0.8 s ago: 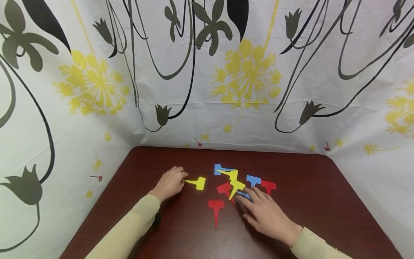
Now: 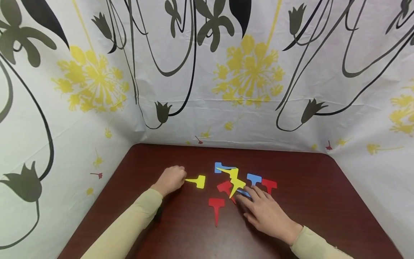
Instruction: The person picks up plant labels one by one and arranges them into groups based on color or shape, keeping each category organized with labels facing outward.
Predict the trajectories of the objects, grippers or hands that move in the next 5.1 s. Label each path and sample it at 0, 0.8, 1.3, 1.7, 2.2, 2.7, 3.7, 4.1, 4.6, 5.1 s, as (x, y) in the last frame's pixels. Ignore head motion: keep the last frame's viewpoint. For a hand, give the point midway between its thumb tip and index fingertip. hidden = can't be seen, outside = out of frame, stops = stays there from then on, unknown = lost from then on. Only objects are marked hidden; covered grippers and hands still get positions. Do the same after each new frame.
yellow T-shaped plant label: (198, 181) (190, 183) (179, 185) (167, 187) (161, 196) (154, 200) stops
left hand: (186, 180) (179, 184) (168, 186) (156, 193) (148, 206) (142, 213) (141, 221) (142, 222) (144, 223) (144, 213)
right hand: (244, 205) (242, 204) (239, 199) (238, 188) (231, 177) (229, 167) stops

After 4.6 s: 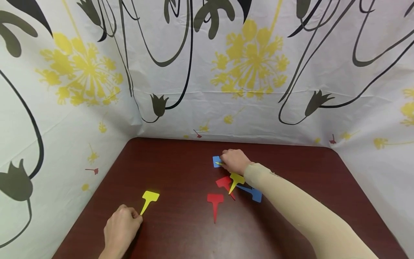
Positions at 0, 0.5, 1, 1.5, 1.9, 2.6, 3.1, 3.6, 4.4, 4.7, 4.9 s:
yellow T-shaped plant label: (228, 166) (228, 166) (227, 167) (230, 167) (228, 168) (213, 168) (200, 167) (188, 175) (172, 191) (169, 196) (167, 198)
left hand: (140, 221) (141, 210) (143, 202) (145, 203) (147, 204) stops
right hand: (227, 165) (227, 165) (227, 165) (225, 162) (223, 163) (210, 163) (201, 161) (191, 172) (172, 192) (170, 200) (171, 203)

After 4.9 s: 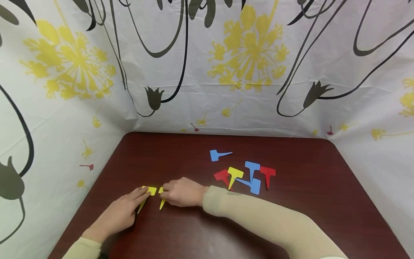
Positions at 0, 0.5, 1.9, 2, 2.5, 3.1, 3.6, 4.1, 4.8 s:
left hand: (147, 200) (147, 200) (150, 200) (151, 200) (158, 202) (158, 201) stops
right hand: (169, 198) (169, 196) (167, 196) (168, 194) (182, 183) (201, 170) (219, 167) (231, 172) (239, 182)

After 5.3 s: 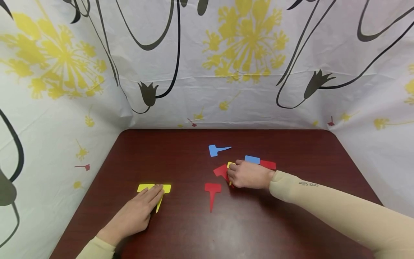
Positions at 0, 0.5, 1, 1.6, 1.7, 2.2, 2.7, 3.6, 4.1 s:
yellow T-shaped plant label: (232, 170) (232, 170) (233, 168) (230, 167) (229, 167) (220, 167) (203, 173) (189, 188) (183, 191)
right hand: (239, 176) (240, 177) (239, 173) (235, 168) (235, 169) (225, 170) (207, 177) (193, 193) (189, 197)

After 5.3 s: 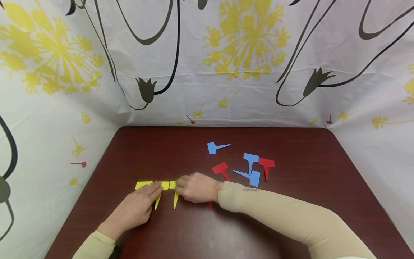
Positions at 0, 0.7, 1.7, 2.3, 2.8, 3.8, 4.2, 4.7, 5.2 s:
red T-shaped plant label: (211, 191) (211, 191) (211, 191) (210, 189) (210, 190) (203, 190) (198, 190) (195, 189) (194, 189)
left hand: (159, 195) (159, 194) (175, 198) (174, 199) (177, 198) stops
right hand: (184, 190) (184, 190) (209, 190) (215, 192) (217, 192) (207, 193) (201, 192) (199, 194) (198, 192)

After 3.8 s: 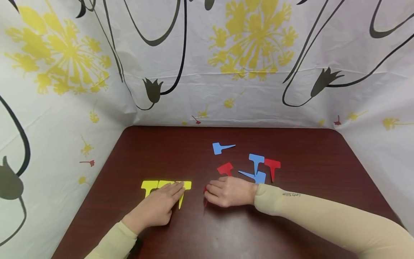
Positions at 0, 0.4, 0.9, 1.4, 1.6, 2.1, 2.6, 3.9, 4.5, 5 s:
red T-shaped plant label: (208, 190) (203, 190) stops
left hand: (182, 197) (182, 197) (183, 197) (182, 197) (182, 197) (183, 197) (183, 196) (198, 196) stops
right hand: (212, 193) (207, 191) (204, 193) (203, 192) (203, 192) (203, 192) (203, 190) (227, 172) (235, 177) (239, 173)

